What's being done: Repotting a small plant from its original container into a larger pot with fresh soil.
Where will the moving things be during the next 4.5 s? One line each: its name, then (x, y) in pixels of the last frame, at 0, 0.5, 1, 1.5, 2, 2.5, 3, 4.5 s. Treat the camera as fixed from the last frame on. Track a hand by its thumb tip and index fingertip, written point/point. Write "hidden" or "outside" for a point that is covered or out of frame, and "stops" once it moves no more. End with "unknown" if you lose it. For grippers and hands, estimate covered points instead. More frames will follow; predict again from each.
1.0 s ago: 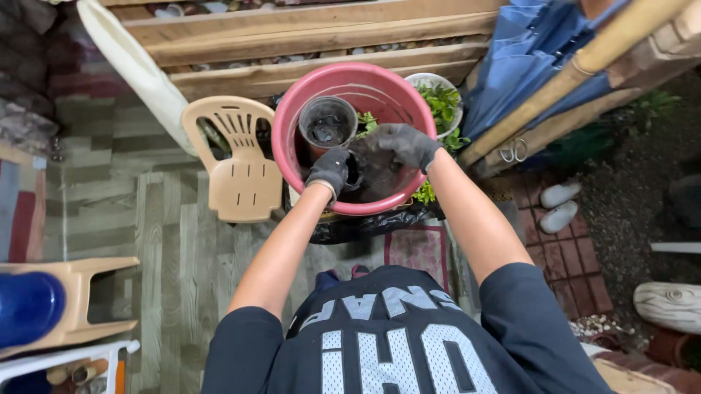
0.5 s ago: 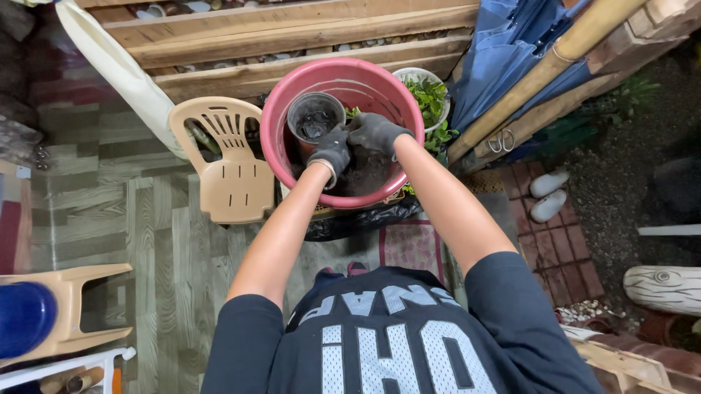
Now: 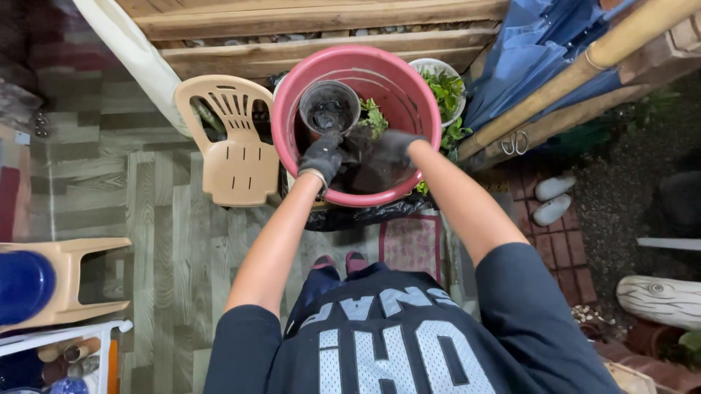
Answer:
small black plastic nursery bag: (350, 150) (334, 131) (343, 146) (376, 112) (375, 111) (376, 121) (354, 98) (378, 130)
left hand: (339, 150)/(342, 134) (332, 140)/(333, 134) (336, 144)/(338, 133) (369, 110)/(374, 95) (370, 109)/(379, 93) (368, 118)/(379, 106) (345, 118)/(352, 98) (378, 141)/(381, 121)
right hand: (378, 153)/(373, 145) (331, 140)/(335, 130) (367, 183)/(358, 182) (380, 101)/(374, 96) (391, 118)/(384, 115) (403, 125)/(392, 118) (348, 163)/(340, 155) (393, 113)/(388, 101)

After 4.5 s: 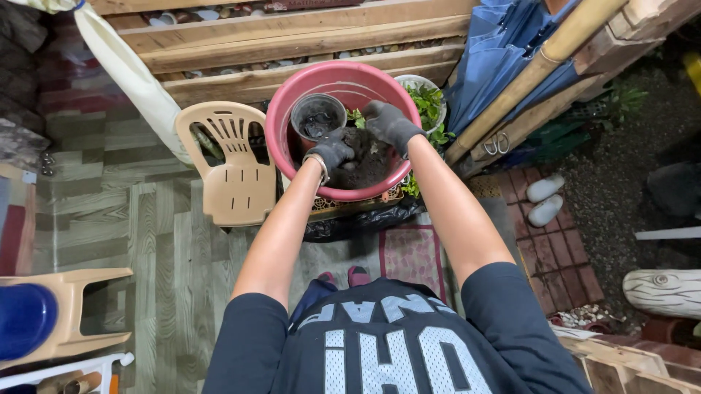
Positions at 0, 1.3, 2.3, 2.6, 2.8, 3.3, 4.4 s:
small black plastic nursery bag: (354, 144) (360, 150) (352, 153) (348, 150) (344, 137) (331, 137) (344, 141)
left hand: (354, 154)/(356, 136) (353, 137)/(356, 129) (328, 137)/(356, 134) (328, 139)/(351, 135) (326, 136)/(349, 129) (312, 137)/(336, 129) (324, 126)/(350, 123)
right hand: (363, 127)/(359, 117) (373, 130)/(377, 130) (362, 139)/(362, 130) (357, 161)/(354, 145) (355, 148)/(359, 140) (377, 189)/(374, 182) (376, 162)/(361, 152)

